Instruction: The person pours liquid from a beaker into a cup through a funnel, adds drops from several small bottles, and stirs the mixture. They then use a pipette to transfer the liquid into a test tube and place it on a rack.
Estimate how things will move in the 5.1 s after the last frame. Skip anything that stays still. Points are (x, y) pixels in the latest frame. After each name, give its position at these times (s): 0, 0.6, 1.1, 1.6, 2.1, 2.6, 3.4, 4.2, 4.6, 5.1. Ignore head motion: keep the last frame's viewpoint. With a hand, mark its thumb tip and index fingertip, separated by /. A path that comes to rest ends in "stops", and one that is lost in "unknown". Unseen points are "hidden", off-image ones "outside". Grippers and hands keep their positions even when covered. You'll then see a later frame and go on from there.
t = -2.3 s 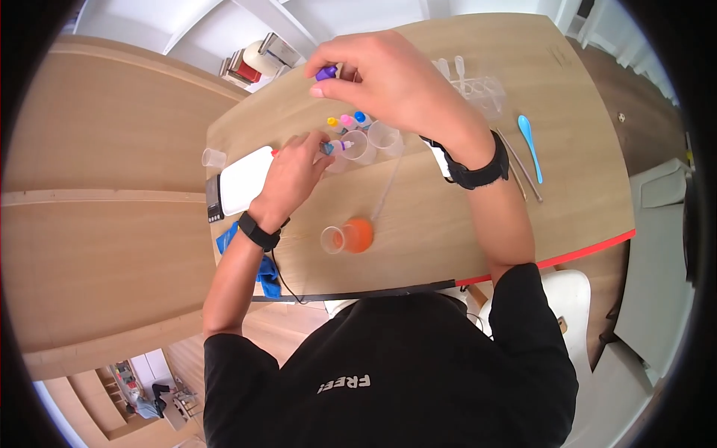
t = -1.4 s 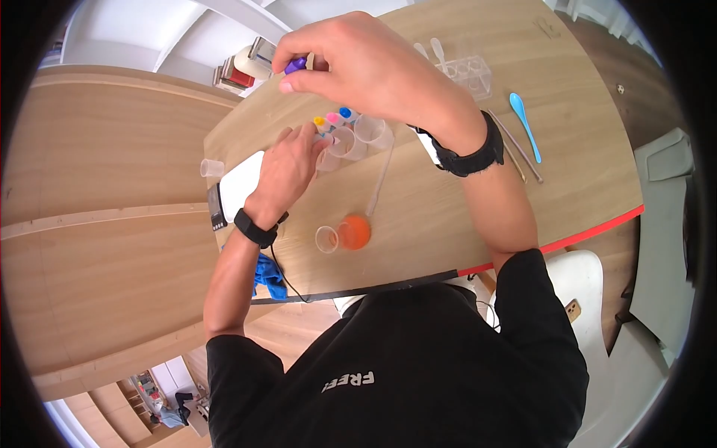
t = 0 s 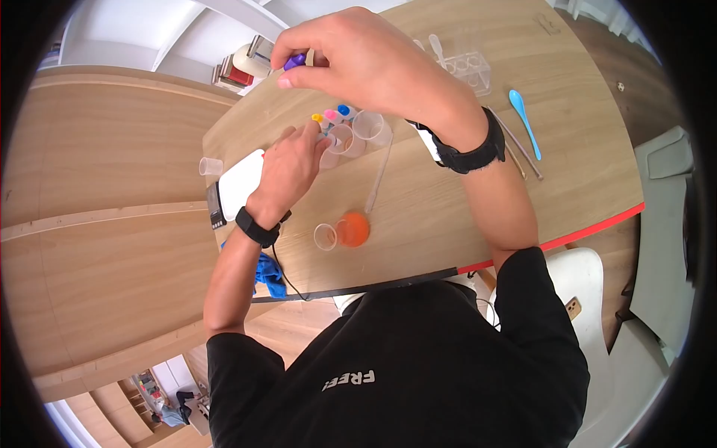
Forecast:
small dropper bottle with purple neck ring: (326, 140) (325, 138) (292, 134) (275, 151) (279, 161) (279, 164) (277, 185) (290, 137) (302, 140) (302, 140)
purple bottle cap: (295, 62) (295, 62) (297, 80) (283, 128) (293, 147) (293, 149) (289, 171) (288, 125) (298, 133) (298, 133)
small clear dropper bottle with blue label: (324, 124) (324, 124) (324, 124) (324, 124) (324, 124) (324, 124) (324, 124) (324, 124) (324, 124) (313, 109)
yellow bottle cap: (317, 118) (317, 118) (317, 118) (317, 118) (317, 118) (317, 118) (317, 118) (317, 118) (317, 118) (309, 97)
left hand: (329, 143)/(314, 137) (329, 141)/(313, 138) (280, 134)/(292, 138) (257, 153)/(281, 160) (265, 166)/(286, 166) (267, 167)/(285, 170) (277, 196)/(273, 176) (293, 226)/(278, 200) (290, 227)/(278, 202) (294, 220)/(277, 195)
right hand: (291, 79)/(294, 75) (293, 81)/(293, 75) (279, 100)/(297, 83) (281, 144)/(281, 128) (289, 149)/(305, 142) (290, 159)/(306, 149) (274, 163)/(305, 178) (290, 128)/(291, 119) (303, 124)/(300, 115) (314, 115)/(315, 109)

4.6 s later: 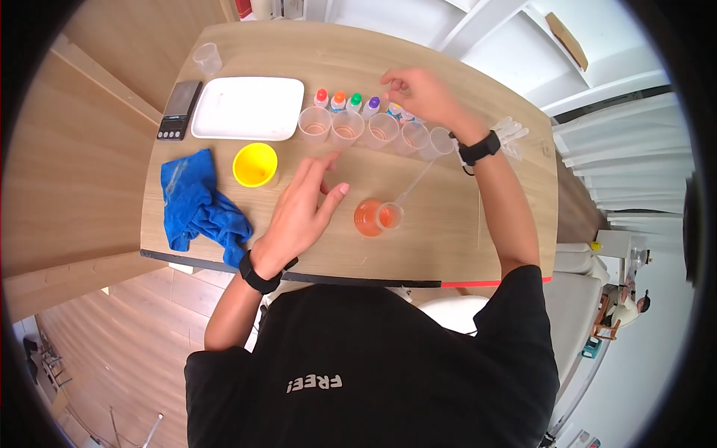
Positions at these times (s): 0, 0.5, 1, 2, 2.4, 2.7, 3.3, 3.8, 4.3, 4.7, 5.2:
small clear dropper bottle with blue label: (393, 111) (403, 94) (416, 128) (403, 122) (407, 122) (410, 117) (422, 124) (434, 135) (440, 137) (436, 133) (419, 113)
yellow bottle cap: (397, 105) (413, 83) (435, 111) (441, 114) (435, 114) (442, 111) (495, 92) (516, 93) (519, 97) (520, 99) (490, 101)
left hand: (345, 189)/(338, 153) (353, 184)/(349, 147) (418, 147)/(406, 122) (413, 140)/(399, 117) (415, 137)/(399, 114) (419, 135)/(407, 117) (426, 136)/(418, 121) (428, 143)/(434, 127) (430, 140)/(447, 130) (428, 137)/(444, 127) (426, 125)/(416, 119)
right hand: (386, 98)/(385, 87) (402, 99)/(403, 94) (423, 120)/(425, 121) (441, 115)/(434, 113) (434, 117)/(433, 120) (444, 114)/(437, 116) (489, 98)/(487, 90) (513, 99)/(513, 85) (520, 102)/(517, 87) (520, 103)/(518, 88) (492, 104)/(491, 97)

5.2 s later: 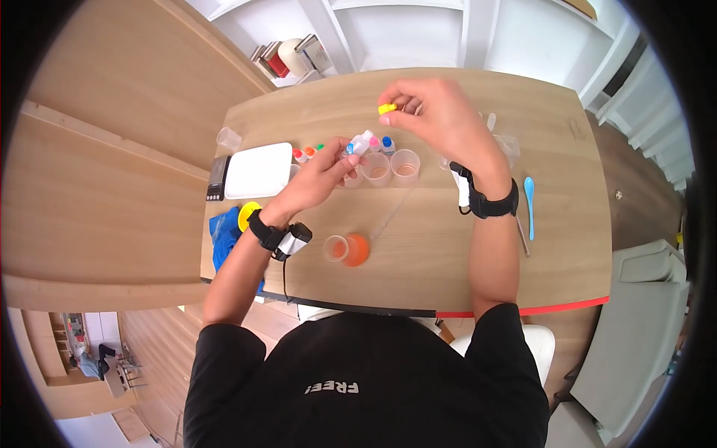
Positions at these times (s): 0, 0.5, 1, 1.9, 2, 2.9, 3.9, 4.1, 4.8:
small clear dropper bottle with blue label: (358, 146) (350, 154) (342, 169) (332, 164) (331, 167) (346, 135) (358, 150) stops
yellow bottle cap: (387, 109) (359, 139) (351, 154) (339, 151) (338, 151) (347, 124) (355, 142) stops
small dropper bottle with pink neck ring: hidden hidden hidden hidden hidden (362, 148) (370, 143) (343, 137) (319, 163)
pink bottle cap: (374, 142) (374, 142) (374, 142) (374, 142) (374, 142) (374, 142) (374, 129) (354, 119) (328, 146)
left hand: (357, 157)/(361, 152) (350, 169)/(355, 151) (336, 180)/(350, 178) (325, 176)/(336, 164) (325, 178)/(335, 165) (310, 226)/(293, 186) (311, 227)/(298, 191) (310, 209)/(297, 175) (329, 175)/(320, 159)
right hand: (384, 112)/(388, 104) (361, 144)/(357, 135) (351, 163)/(347, 154) (336, 158)/(358, 161) (325, 153)/(354, 161) (353, 124)/(354, 117) (377, 138)/(374, 134) (355, 123)/(360, 117) (325, 156)/(343, 152)

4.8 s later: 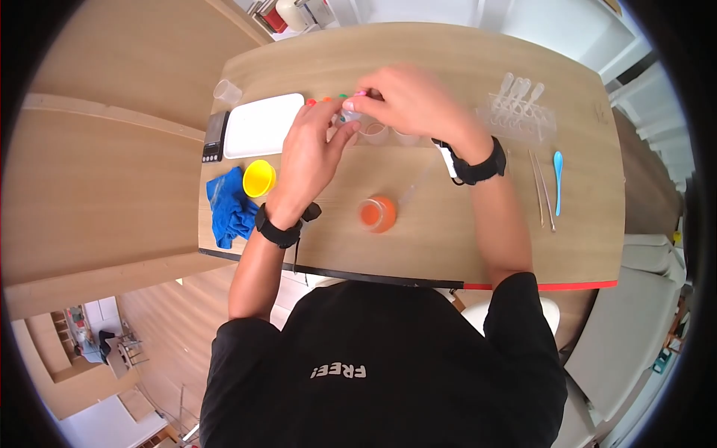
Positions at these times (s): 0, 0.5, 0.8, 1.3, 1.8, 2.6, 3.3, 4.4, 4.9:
small dropper bottle with pink neck ring: (348, 114) (361, 115) (357, 115) (353, 113) (356, 110) (355, 121) (360, 118) (366, 123) (353, 116)
pink bottle cap: (360, 95) (372, 101) (371, 101) (369, 98) (371, 94) (390, 65) stops
right hand: (355, 107)/(374, 104) (373, 114)/(386, 106) (360, 102)/(381, 105) (371, 101)/(371, 99) (379, 95)/(370, 93) (394, 73)/(386, 67) (393, 67)/(393, 62) stops

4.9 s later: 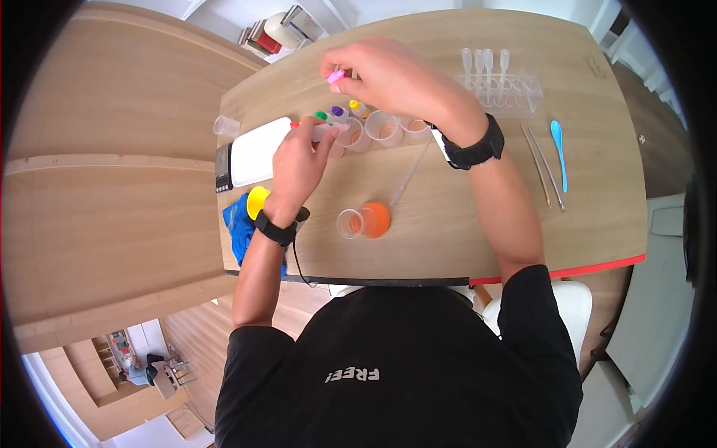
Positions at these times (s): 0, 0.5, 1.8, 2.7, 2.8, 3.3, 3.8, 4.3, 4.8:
small dropper bottle with pink neck ring: (324, 132) (312, 123) hidden (298, 121) (298, 116) (361, 89) (375, 105) stops
pink bottle cap: (335, 76) (322, 105) (314, 113) (309, 107) (306, 102) (360, 74) (373, 95) stops
small dropper bottle with blue neck ring: hidden hidden hidden hidden hidden (379, 107) (384, 105) (389, 102) (322, 134)
blue bottle cap: hidden hidden hidden hidden hidden (379, 99) (385, 95) (390, 92) (325, 111)
left hand: (339, 133)/(320, 128) (291, 123)/(314, 127) unknown
right hand: (338, 83)/(339, 77) (328, 109)/(325, 105) (298, 106)/(331, 110) (299, 103)/(331, 121) (295, 94)/(326, 115) (362, 78)/(368, 69) (375, 101)/(376, 94) (394, 99)/(390, 91) (316, 120)/(339, 113)

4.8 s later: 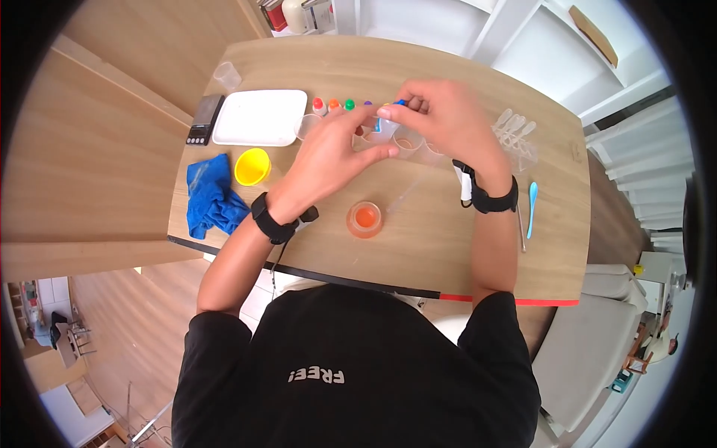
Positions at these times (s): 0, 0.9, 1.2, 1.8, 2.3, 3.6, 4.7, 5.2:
small dropper bottle with blue neck ring: (385, 124) (396, 127) (398, 121) (399, 125) (404, 133) (411, 132) (392, 104) (398, 105)
blue bottle cap: (400, 105) (410, 113) (418, 109) (448, 87) (469, 82) (477, 84) (466, 78) (418, 97)
left hand: (391, 149)/(378, 109) (397, 142)/(389, 118) (399, 136)/(390, 114) (399, 136)/(395, 124) (405, 142)/(399, 123) (410, 130)/(391, 122) (385, 102)/(378, 109) (378, 93)/(387, 114)
right hand: (387, 109)/(403, 113) (409, 124)/(421, 122) (413, 116)/(416, 111) (445, 98)/(434, 85) (459, 88)/(452, 74) (464, 91)/(460, 79) (455, 87)/(454, 77) (420, 104)/(414, 94)

